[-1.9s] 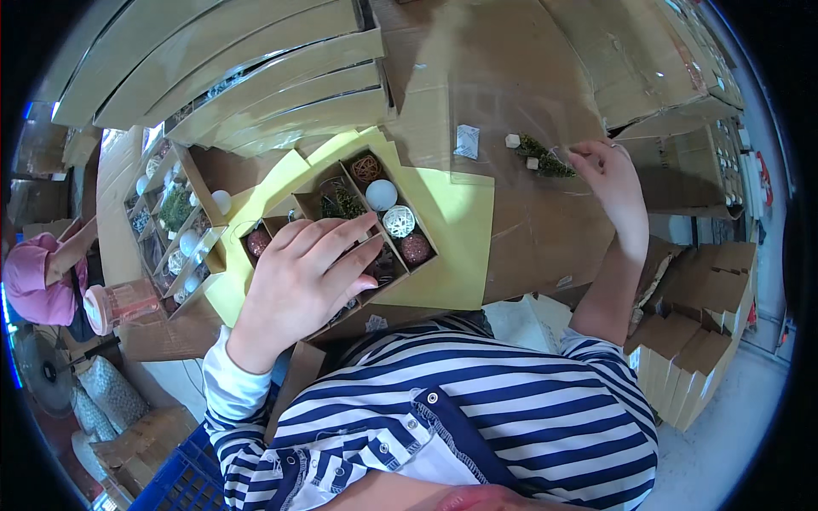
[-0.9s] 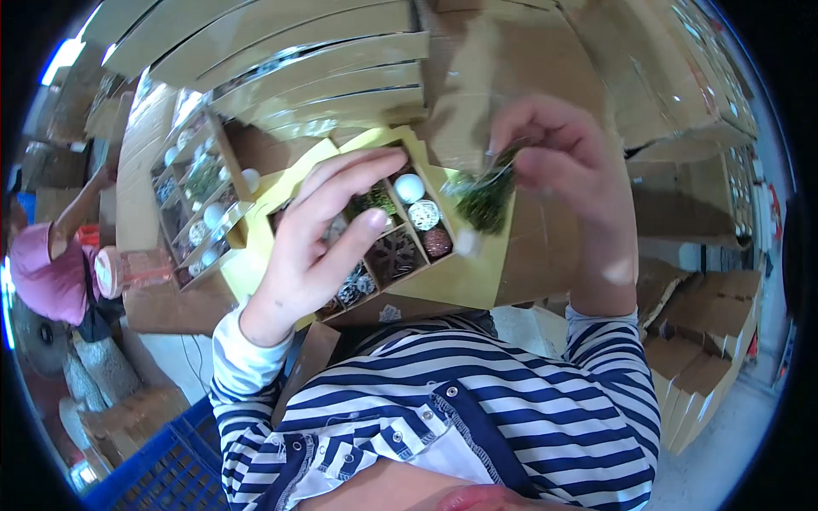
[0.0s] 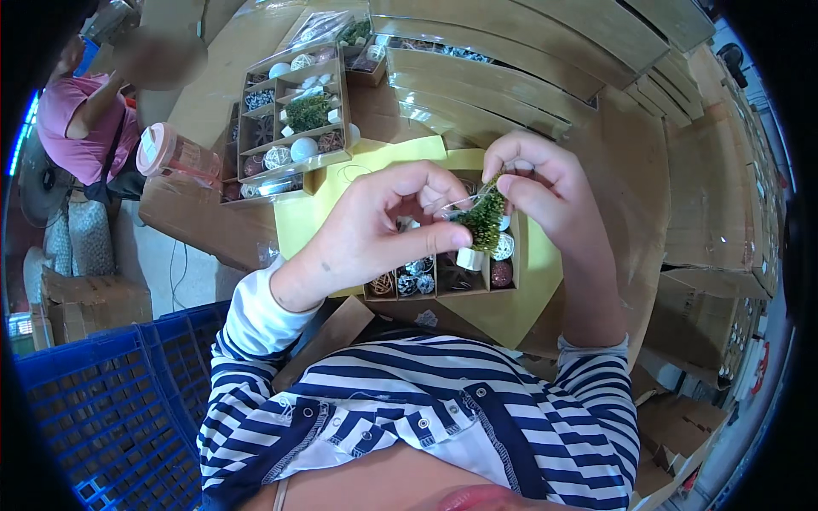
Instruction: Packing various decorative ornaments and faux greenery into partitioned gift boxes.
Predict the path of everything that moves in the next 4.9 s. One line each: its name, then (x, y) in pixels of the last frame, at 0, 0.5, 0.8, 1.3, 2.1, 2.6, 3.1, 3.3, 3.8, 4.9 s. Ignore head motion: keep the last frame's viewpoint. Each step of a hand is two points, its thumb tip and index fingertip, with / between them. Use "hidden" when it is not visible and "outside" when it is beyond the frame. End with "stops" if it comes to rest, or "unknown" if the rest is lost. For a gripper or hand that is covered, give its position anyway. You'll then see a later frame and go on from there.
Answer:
pair of miniature green trees: (478, 225) (442, 182) (424, 170) (427, 174) (455, 188) (457, 185) (455, 200) (463, 207) (434, 199) (437, 182)
left hand: (459, 241)/(463, 210) (409, 149)/(415, 153) (395, 143)/(398, 147) (404, 143)/(407, 149) (357, 111)/(364, 128) (402, 168)/(410, 148) (425, 206)/(437, 169) (430, 204)/(441, 182) (326, 109)/(338, 87) (385, 104)/(405, 66)
right hand: (500, 183)/(489, 182) (454, 206)/(464, 149) (473, 193)/(474, 157) (428, 195)/(441, 179) (484, 181)/(486, 196) (480, 198)/(494, 201) (472, 218)/(491, 215) (474, 223)/(493, 220) (462, 216)/(470, 210) (471, 198)/(432, 187)

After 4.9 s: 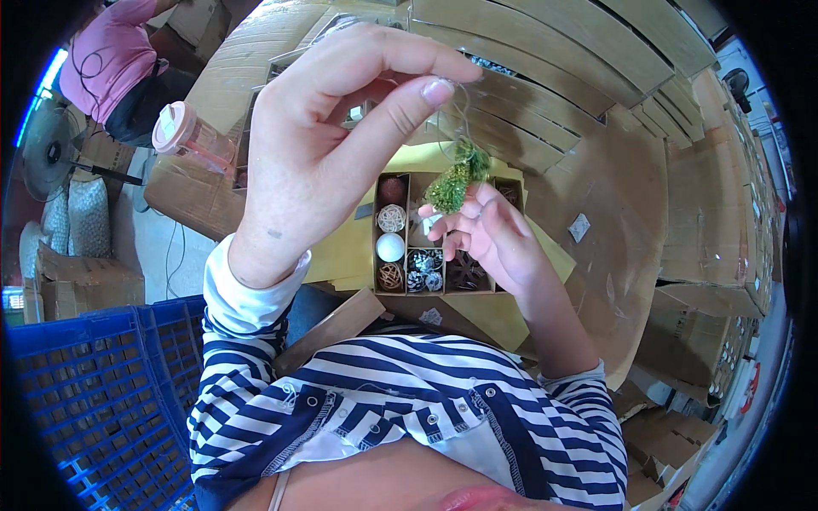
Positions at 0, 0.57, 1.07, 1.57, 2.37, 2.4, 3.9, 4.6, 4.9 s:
pair of miniature green trees: (456, 181) (433, 187) (451, 192) (488, 175) (490, 209) (490, 208) (489, 206) (476, 213) (481, 209)
left hand: (431, 99)/(451, 69) (437, 113)/(469, 90) (423, 101)/(444, 80) (415, 92)/(437, 71) (483, 157)/(494, 155) (489, 162)/(499, 161) (484, 226)/(488, 224) (458, 239)/(455, 204) (461, 238)/(470, 189)
right hand: (486, 199)/(449, 187) (453, 196)/(429, 181) (465, 201)/(461, 157) (511, 184)/(499, 159) (523, 208)/(512, 186) (520, 208)/(507, 187) (496, 236)/(501, 248) (480, 240)/(496, 251) (482, 249)/(500, 251)

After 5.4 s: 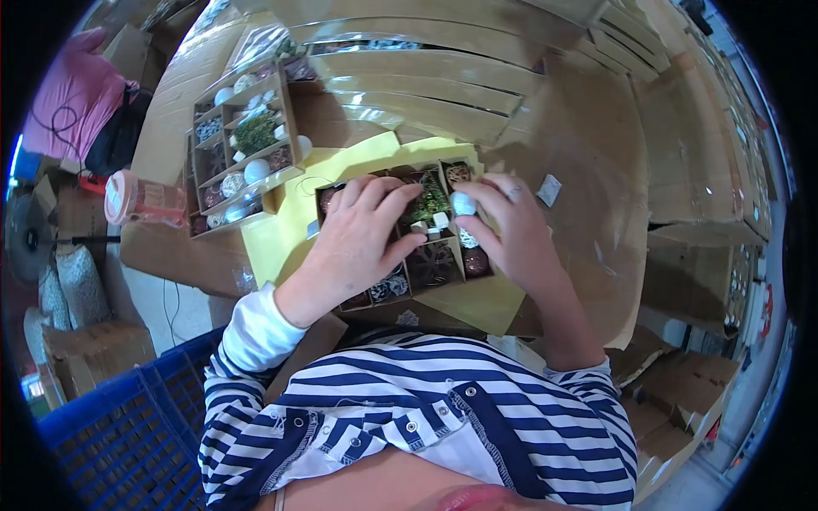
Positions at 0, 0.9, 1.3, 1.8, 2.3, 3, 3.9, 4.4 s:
partitioned ornament gift box: (404, 238) (404, 238) (404, 238) (404, 238) (404, 238) (404, 238) (412, 228) (424, 228)
small white desiccant packet: (548, 189) (409, 197) (397, 203) (396, 194) (394, 206) stops
clear plastic box lid: hidden hidden hidden hidden (584, 209) (446, 364) (411, 226) (422, 225)
left hand: (417, 236)/(417, 188) (416, 280)/(426, 240) (413, 283)/(418, 249) (399, 247)/(405, 210) (421, 281)/(426, 233) (407, 403)/(376, 268) (359, 238)/(330, 197) (345, 231)/(319, 171)
right hand: (463, 219)/(466, 193) (432, 182)/(432, 178) (415, 198)/(410, 198) (451, 185)/(431, 180) (598, 270)/(603, 262) (534, 343)/(531, 336) (478, 209)/(496, 173) (518, 202)/(525, 179)

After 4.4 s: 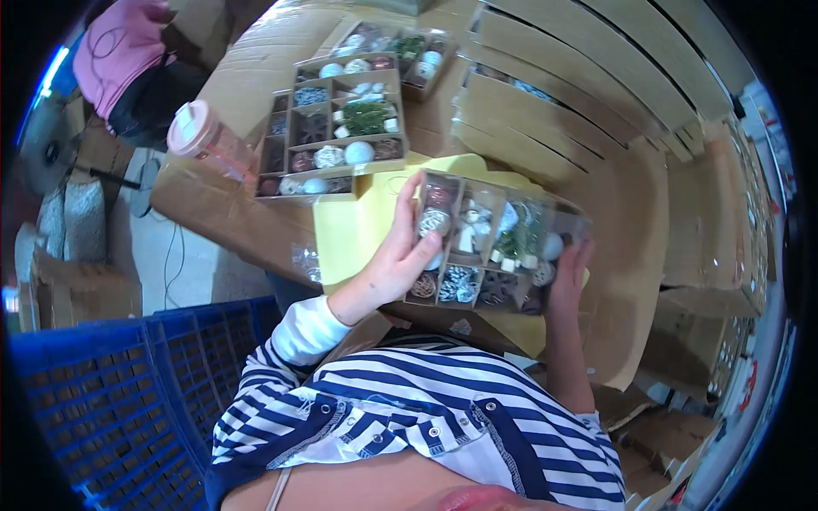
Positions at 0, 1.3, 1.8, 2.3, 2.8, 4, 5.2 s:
partitioned ornament gift box: (492, 248) (338, 164) (344, 116) (301, 120) (289, 116) (288, 143) (261, 121)
clear plastic box lid: (492, 245) (331, 163) (341, 113) (297, 117) (286, 113) (283, 141) (261, 118)
white ball ornament: hidden hidden hidden hidden (400, 128) hidden (464, 4)
left hand: (441, 232)/(418, 173) (256, 196)/(241, 169) (326, 174)/(276, 156) (300, 179)/(271, 148) (326, 178)/(299, 142) (270, 199)/(246, 186) (298, 190)/(262, 181)
right hand: (568, 244)/(573, 226) (453, 163)/(453, 133) (388, 103)/(414, 70) (365, 139)/(377, 101) (411, 141)/(412, 124) (401, 40)/(395, 35) (248, 204)/(229, 165)

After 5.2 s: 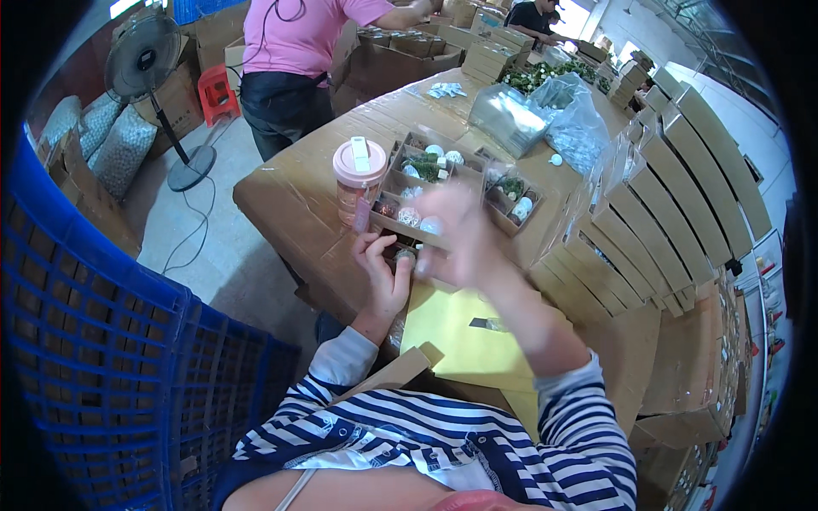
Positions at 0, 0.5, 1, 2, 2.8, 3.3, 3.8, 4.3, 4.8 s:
lidded cardboard ornament box: (394, 372) (380, 392) (414, 413) (424, 424) stops
blade with taped handle: (488, 324) (488, 324) (488, 324) (536, 288) (528, 294) (492, 327) (490, 319) (479, 322) (479, 323)
left hand: (409, 258)/(387, 235) (321, 361)/(344, 337) (375, 424)/(360, 391) (490, 311)/(508, 292) (364, 323)/(368, 307) (440, 361)/(449, 340) (453, 333)/(458, 312) (455, 329)/(462, 306) (452, 327)/(455, 302)
right hand: (412, 250)/(413, 212) (396, 401)/(402, 359) (469, 421)/(472, 399) (529, 295)/(528, 293) (529, 302)/(526, 300) (499, 333)/(497, 324) (488, 325)/(489, 312) (478, 335)/(481, 317) (475, 337)/(479, 315)

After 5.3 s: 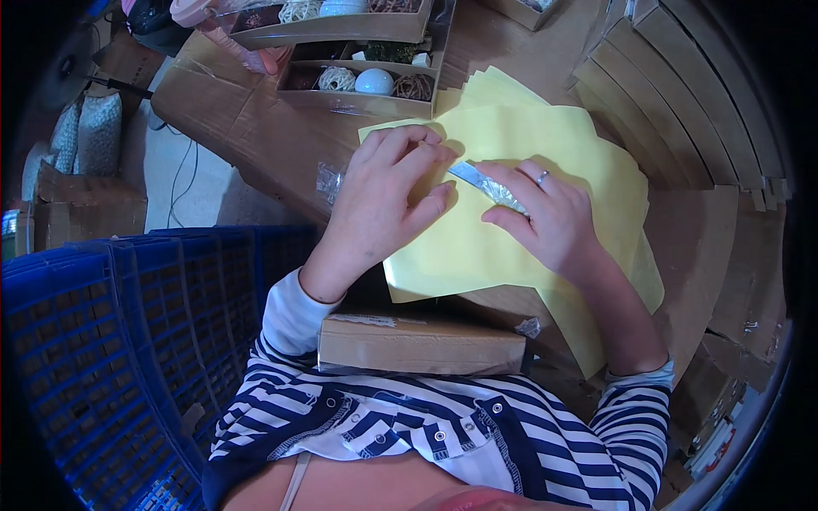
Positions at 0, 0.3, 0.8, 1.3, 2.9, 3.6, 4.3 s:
lidded cardboard ornament box: (422, 346) (422, 346) (422, 346) (422, 346) (352, 291) (421, 375) (421, 375)
blade with taped handle: (488, 185) (506, 184) (515, 160) (512, 159) (523, 148) (485, 123) (480, 130)
piece of clear tape: (447, 170) (448, 174) (452, 338) (439, 336) hidden hidden hidden
left hand: (445, 192)/(445, 156) (438, 186)/(431, 164) (424, 343)/(438, 332) (422, 348)/(429, 333) (274, 318)/(260, 277) (330, 434)/(407, 366) (442, 154)/(439, 131)
right hand: (491, 217)/(488, 171) (499, 201)/(497, 167) (510, 174)/(508, 147) (505, 173)/(506, 146) (515, 159)/(520, 141) (464, 116)/(494, 121) (460, 122)/(492, 130)

